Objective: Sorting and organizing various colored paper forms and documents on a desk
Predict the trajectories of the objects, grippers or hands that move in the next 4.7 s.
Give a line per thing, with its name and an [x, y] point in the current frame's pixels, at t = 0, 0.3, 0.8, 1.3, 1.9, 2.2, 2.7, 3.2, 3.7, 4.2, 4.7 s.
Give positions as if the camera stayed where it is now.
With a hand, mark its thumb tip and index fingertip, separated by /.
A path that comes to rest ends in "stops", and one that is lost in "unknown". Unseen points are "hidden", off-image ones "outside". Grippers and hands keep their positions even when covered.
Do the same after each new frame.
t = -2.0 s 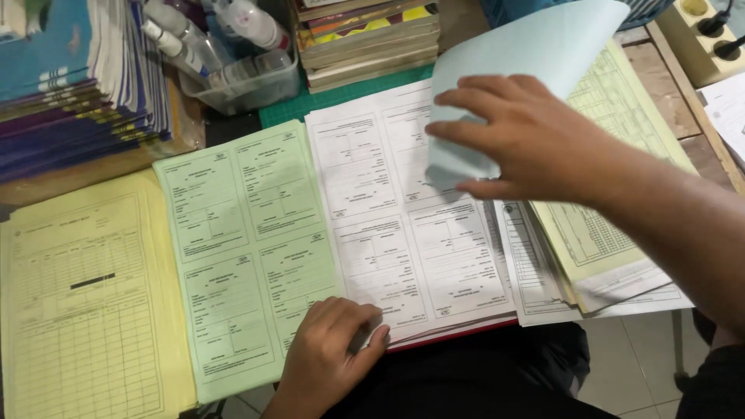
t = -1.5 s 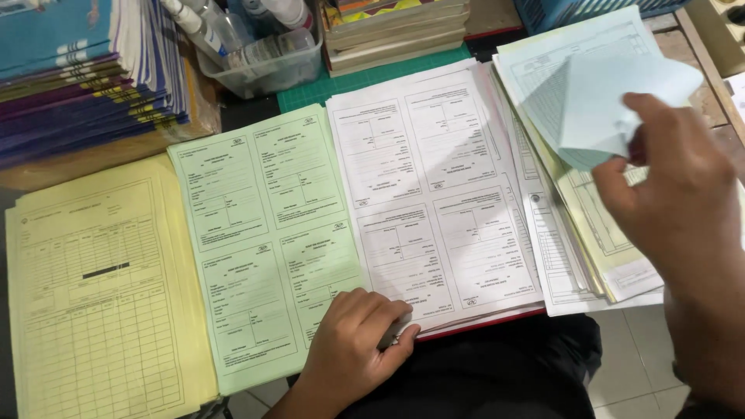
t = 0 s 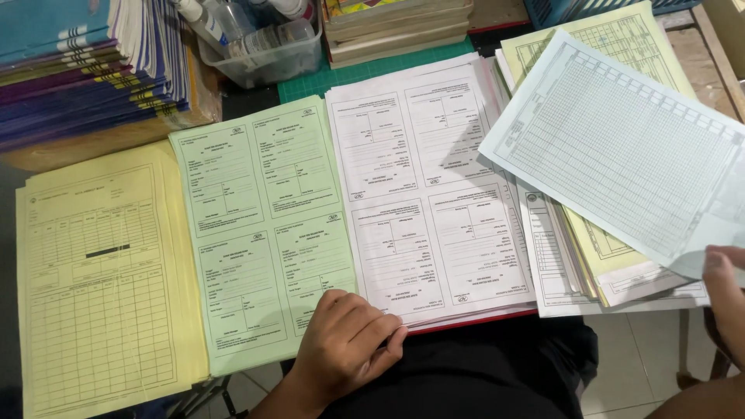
light blue grid form sheet: [623, 151] [606, 162] [469, 197] stops
stack of green forms: [268, 230] [268, 230] [268, 230] [268, 230] [268, 220] [265, 220] [273, 222] [358, 233] [383, 224] [330, 227] [339, 220]
left hand: [403, 325]/[390, 329] [408, 327]/[390, 335] [329, 353]/[313, 305] [327, 350]/[315, 314] [282, 317]/[279, 307] [224, 320]/[221, 322] [306, 338]/[298, 334] [413, 370]/[415, 366] [329, 290]/[293, 244] [277, 290]/[284, 270] [287, 280]/[280, 237]
right hand: [713, 252]/[705, 246] [659, 316]/[667, 265] [407, 341]/[396, 319] [385, 345]/[361, 304] [379, 332]/[370, 295] [389, 330]/[370, 292] [429, 304]/[401, 247] [421, 266]/[407, 224] [443, 274]/[430, 219] [425, 293]/[424, 234] [433, 280]/[436, 218]

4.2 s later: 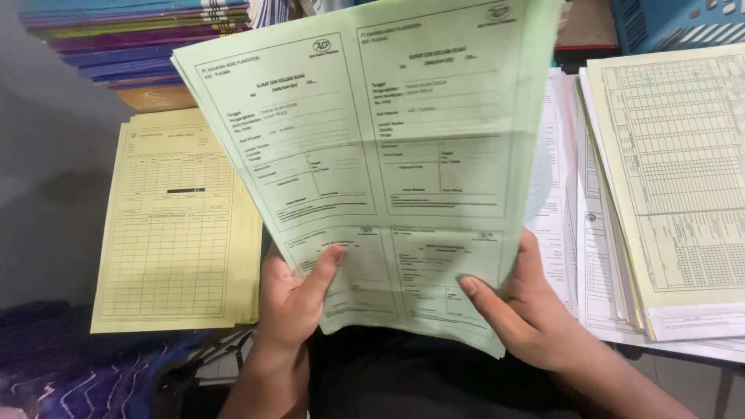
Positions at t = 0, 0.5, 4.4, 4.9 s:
stack of green forms: [384, 209] [395, 205] [587, 225] [454, 227]
left hand: [338, 251]/[345, 235] [351, 242]/[349, 204] [300, 247]/[286, 204] [381, 253]/[370, 198]
right hand: [473, 283]/[483, 228] [484, 272]/[495, 216] [651, 264]/[602, 296] [516, 255]/[520, 198]

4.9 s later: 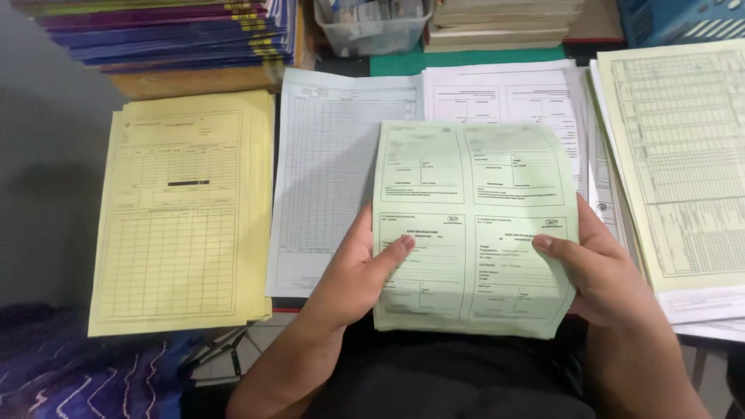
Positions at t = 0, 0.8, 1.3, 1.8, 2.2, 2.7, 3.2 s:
stack of green forms: [471, 215] [474, 206] [480, 201] [479, 202] [481, 207] [502, 222] [587, 173]
left hand: [413, 239]/[395, 185] [418, 227]/[421, 195] [417, 222]/[414, 187] [418, 228]/[418, 199] [418, 235]/[414, 191] [429, 286]/[418, 200] [388, 323]/[380, 255]
right hand: [540, 240]/[538, 185] [521, 228]/[527, 186] [543, 212]/[537, 177] [534, 227]/[543, 180] [538, 235]/[552, 195] [560, 248]/[571, 196] [641, 228]/[644, 179]

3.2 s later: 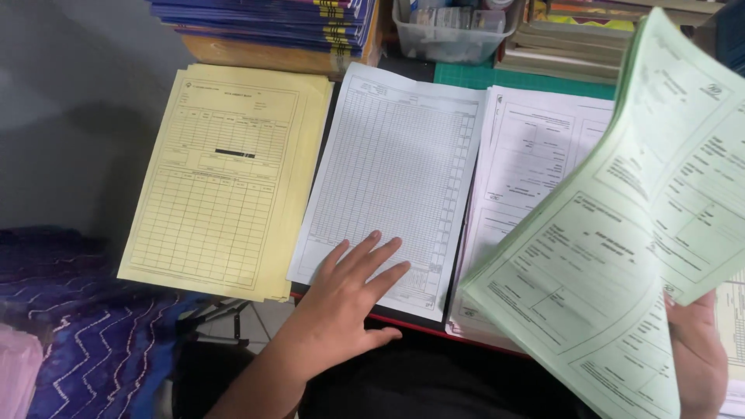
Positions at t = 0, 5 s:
left hand: [399, 334]/[407, 265] [380, 332]/[388, 301]

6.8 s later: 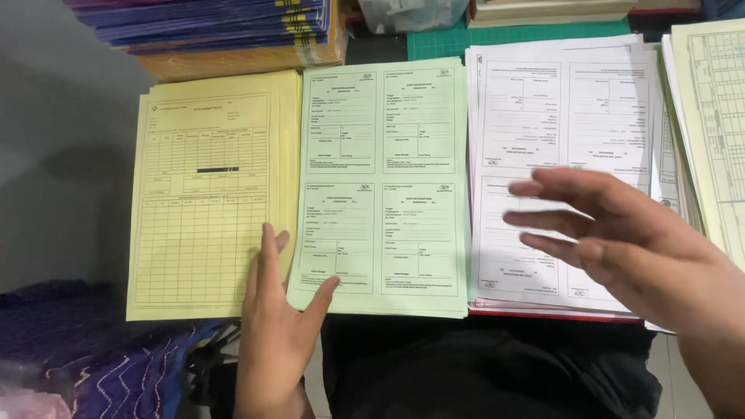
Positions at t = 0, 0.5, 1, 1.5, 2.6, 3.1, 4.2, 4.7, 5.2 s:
bunch of white four-panel forms: [565, 172] [565, 172] [565, 172] [571, 188] [569, 175] [575, 139] [583, 170] [503, 240] [475, 277]
left hand: [336, 279]/[262, 220] [328, 255]/[269, 224] [498, 313]/[499, 272] [503, 315]/[503, 261] [508, 266]/[511, 264] [534, 302]/[536, 288] [528, 269]/[488, 239] [472, 255]/[458, 193] [444, 322]/[460, 274]
right hand: [578, 241]/[535, 177] [565, 310]/[558, 274] [560, 313]/[554, 272] [581, 323]/[567, 289] [596, 294]/[584, 270] [652, 246]/[684, 246] [641, 276]/[650, 279] [616, 409]/[581, 329] [585, 276]/[550, 221]

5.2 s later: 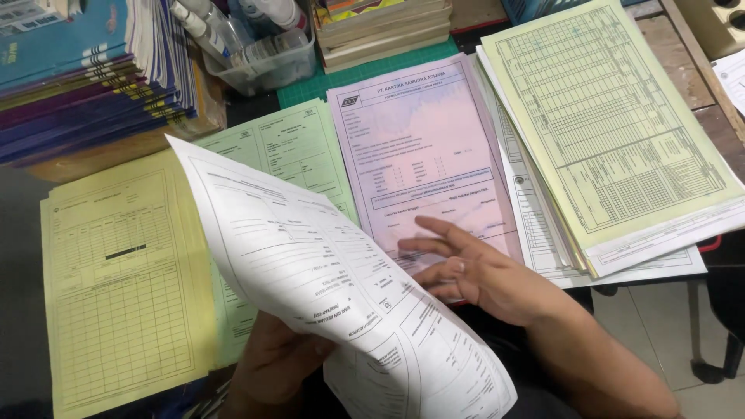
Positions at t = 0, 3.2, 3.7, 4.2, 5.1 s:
bunch of white four-panel forms: [349, 291] hidden hidden outside outside
pale yellow dense table form: [605, 122] [605, 122] [605, 122] [605, 122] [604, 139]
left hand: [326, 340]/[331, 293] [319, 300]/[325, 285] [316, 303]/[326, 286] [323, 311]/[332, 292] [383, 290]/[387, 272]

